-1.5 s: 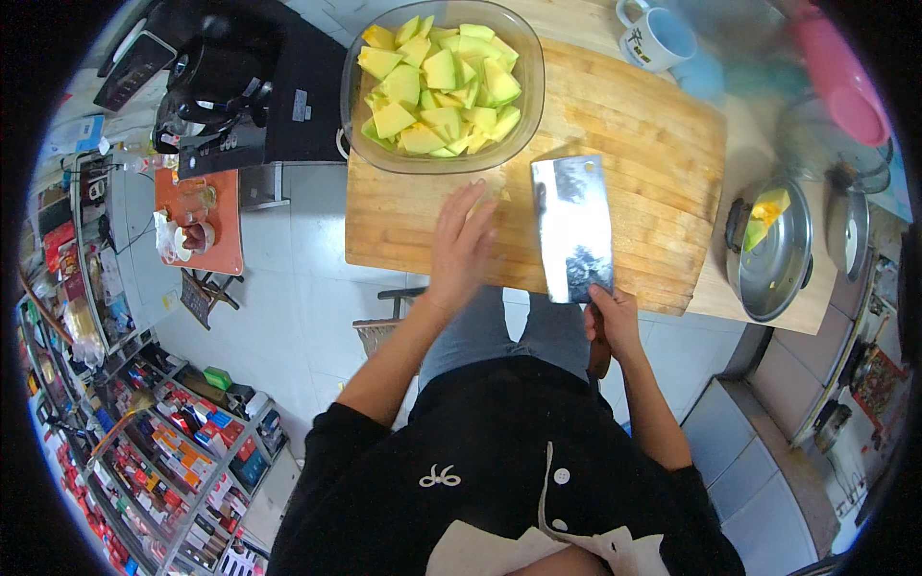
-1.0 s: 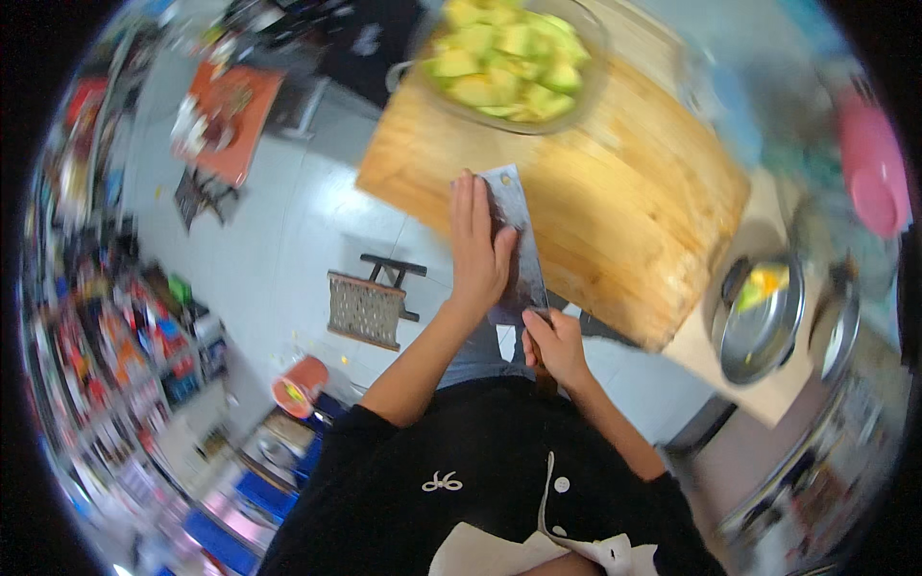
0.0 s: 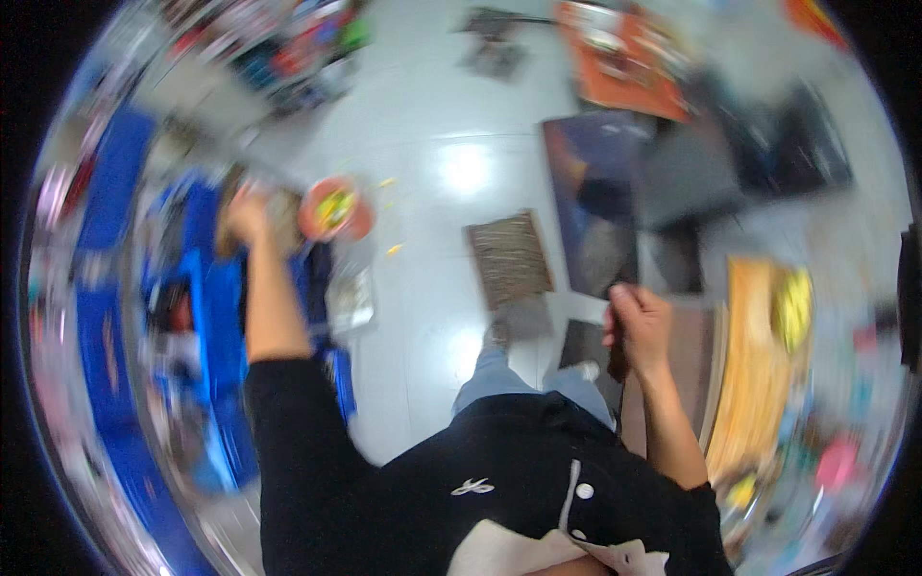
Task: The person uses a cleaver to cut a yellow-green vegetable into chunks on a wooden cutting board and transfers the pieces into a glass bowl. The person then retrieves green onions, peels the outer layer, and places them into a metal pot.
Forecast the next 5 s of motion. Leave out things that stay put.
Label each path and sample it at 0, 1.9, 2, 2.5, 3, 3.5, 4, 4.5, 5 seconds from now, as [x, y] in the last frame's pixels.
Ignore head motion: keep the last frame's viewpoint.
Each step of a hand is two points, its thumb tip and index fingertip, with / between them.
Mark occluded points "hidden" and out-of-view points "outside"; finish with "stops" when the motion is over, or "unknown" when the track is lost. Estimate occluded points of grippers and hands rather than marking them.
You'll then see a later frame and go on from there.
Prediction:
steel cleaver with wooden handle: [598, 209] [760, 400] stops
large yellow-green squash wedge: [743, 492] [734, 515] [742, 522] [759, 539] [743, 563] outside outside outside outside
left hand: [258, 185]/[246, 183] [730, 515]/[721, 511] [732, 524]/[724, 524] [746, 520]/[752, 518] [737, 477]/[744, 476] [726, 487]/[734, 484] [723, 482]/[732, 476] [727, 557]/[729, 561] [708, 553]/[706, 553]
right hand: [613, 286]/[600, 295] [683, 527]/[686, 527] [704, 540]/[699, 538] [746, 544]/[743, 536] [732, 563]/[730, 568] outside outside outside outside

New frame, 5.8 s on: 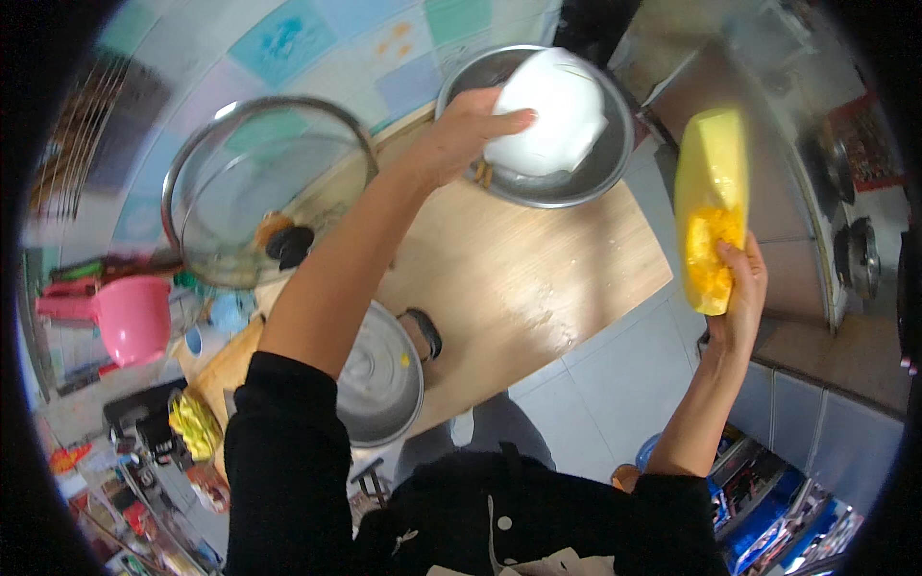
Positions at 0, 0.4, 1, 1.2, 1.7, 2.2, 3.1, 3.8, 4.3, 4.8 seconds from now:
large yellow-green squash wedge: [713, 206] [580, 253] [449, 252] [461, 253] [459, 248] [444, 273] [444, 273] [444, 273] hidden hidden
small white bowl: [549, 114] [473, 250] [427, 271] [427, 271] [427, 271] [427, 271] [427, 271] [427, 271] hidden hidden
left hand: [536, 112]/[542, 110] [461, 306]/[461, 306] [325, 404]/[321, 390] [312, 430]/[308, 420] [302, 447]/[297, 437] [292, 451]/[283, 442] [219, 429]/[225, 423] [488, 556]/[492, 558] outside/[485, 574] outside
right hand: [721, 242]/[718, 216] [632, 281]/[636, 234] [494, 242]/[500, 202] [505, 257]/[516, 213] [502, 227]/[538, 204] [500, 257]/[532, 221] [325, 441]/[313, 422] [341, 491]/[333, 485] [383, 455]/[383, 449] [319, 512]/[317, 504]

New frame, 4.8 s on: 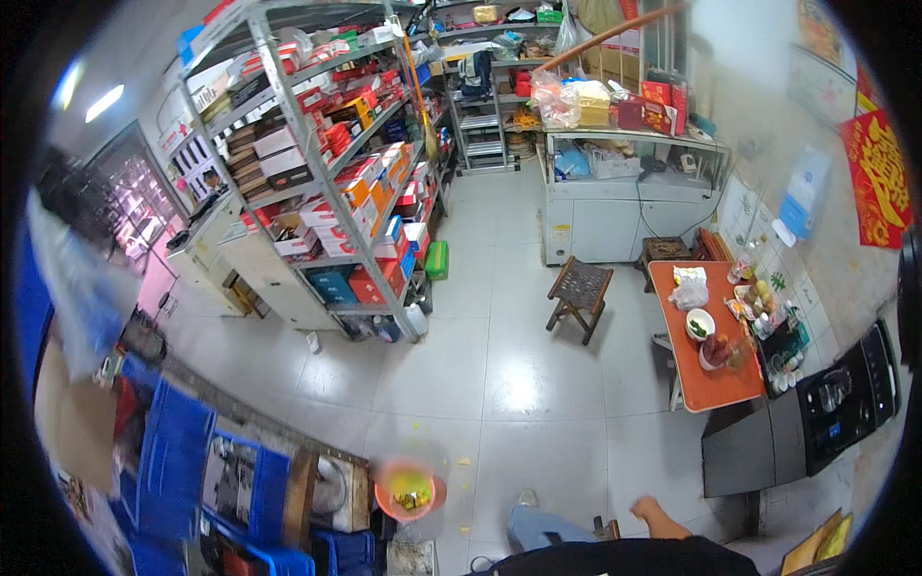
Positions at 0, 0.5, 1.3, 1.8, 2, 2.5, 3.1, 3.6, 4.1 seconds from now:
left hand: [415, 568]/[407, 571] [410, 426]/[399, 435] [433, 260]/[425, 268] [465, 116]/[466, 120] [476, 111]/[479, 117] [498, 96]/[498, 97] [508, 92]/[508, 94] [517, 88]/[517, 90] [528, 86]/[528, 87]
right hand: [627, 512]/[632, 509] [613, 349]/[623, 348] [498, 151]/[499, 152] [510, 107]/[511, 106] [514, 97]/[515, 97] [537, 88]/[538, 89] [545, 90]/[548, 91] [551, 81]/[553, 83] [555, 84]/[557, 85]

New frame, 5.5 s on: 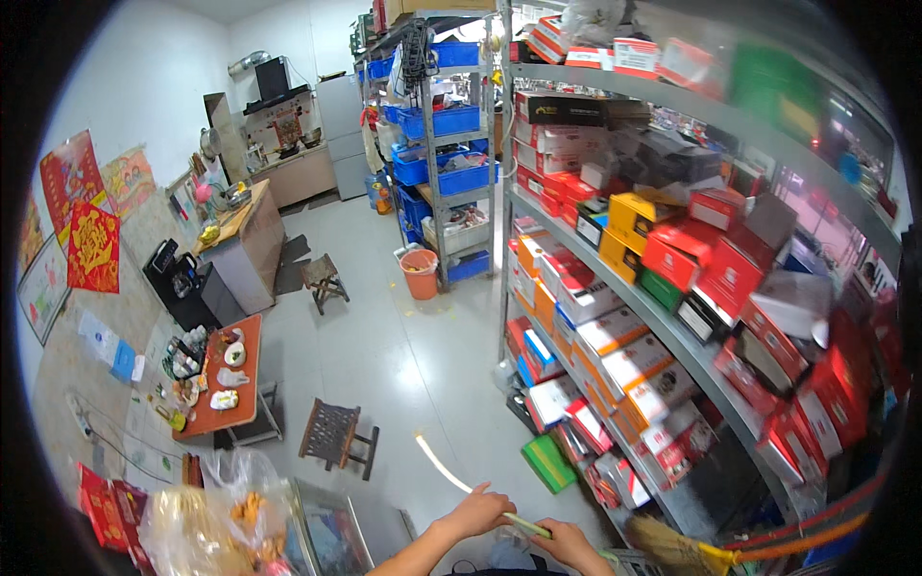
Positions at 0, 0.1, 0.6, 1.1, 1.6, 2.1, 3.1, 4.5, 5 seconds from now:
long green onion: [497, 513] [476, 477] [374, 310] [387, 212] [392, 193] [400, 180] [351, 210] [369, 177] [367, 174]
left hand: [513, 521]/[514, 513] [486, 488]/[488, 480] [385, 326]/[381, 324] [391, 222]/[390, 219] [397, 199]/[401, 200] [403, 185]/[402, 190] [411, 216]/[415, 216] [372, 180]/[373, 187] [371, 173]/[372, 178]
right hand: [531, 538]/[534, 529] [510, 501]/[512, 495] [400, 310]/[402, 308] [404, 213]/[402, 216] [409, 191]/[412, 193] [405, 181]/[408, 185] [325, 181]/[331, 186] [361, 174]/[367, 176] [363, 174]/[366, 177]

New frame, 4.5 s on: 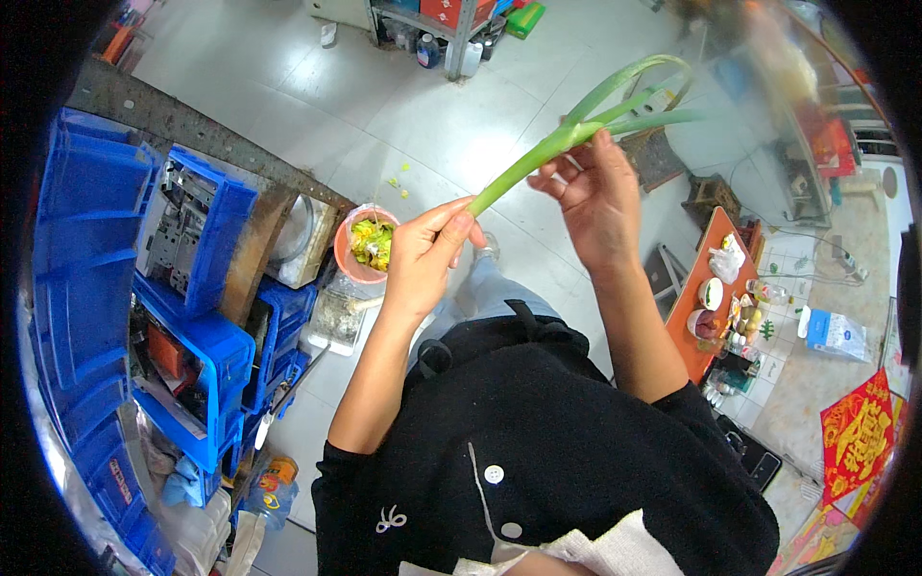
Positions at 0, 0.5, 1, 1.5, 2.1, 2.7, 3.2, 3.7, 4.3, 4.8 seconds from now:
long green onion: [516, 173] [530, 165] [542, 172] [595, 193] [678, 143] [600, 168] [597, 148] [648, 133] [666, 166] [670, 177]
left hand: [468, 214]/[479, 202] [528, 137]/[515, 147] [423, 152]/[407, 166] [350, 213]/[340, 221] [328, 271]/[318, 278] [360, 224]/[347, 206] [497, 212]/[500, 201] [509, 188]/[501, 169] [515, 185]/[505, 173] [518, 177]/[516, 164]
right hand: [599, 136]/[565, 127] [560, 168]/[551, 154] [632, 188]/[625, 166] [790, 206]/[772, 179] [829, 203]/[810, 174] [760, 173]/[739, 148] [631, 149]/[599, 119] [612, 134]/[595, 118] [619, 155]/[617, 132] [628, 176]/[622, 146]

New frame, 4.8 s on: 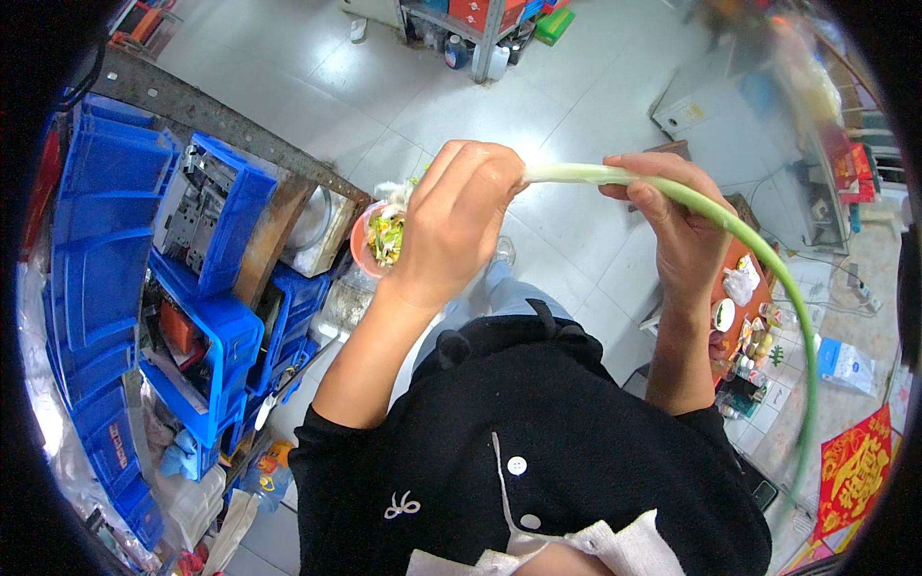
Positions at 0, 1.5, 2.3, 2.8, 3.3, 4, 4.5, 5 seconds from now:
long green onion: [670, 189] [641, 165] [611, 181] [589, 164] [609, 151] [607, 129] [616, 148] [579, 178]
left hand: [520, 182]/[515, 169] [488, 207]/[493, 200] [356, 225]/[339, 207] [450, 225]/[437, 207] [454, 221]/[437, 213] [447, 221]/[435, 225] [330, 212]/[326, 215] [332, 230]/[324, 212]
right hand: [626, 186]/[623, 155] [670, 161]/[636, 146] [658, 161]/[643, 159] [587, 147]/[579, 146] [590, 141]/[584, 136] [617, 118]/[604, 119] [658, 124]/[644, 122] [617, 156]/[610, 144]

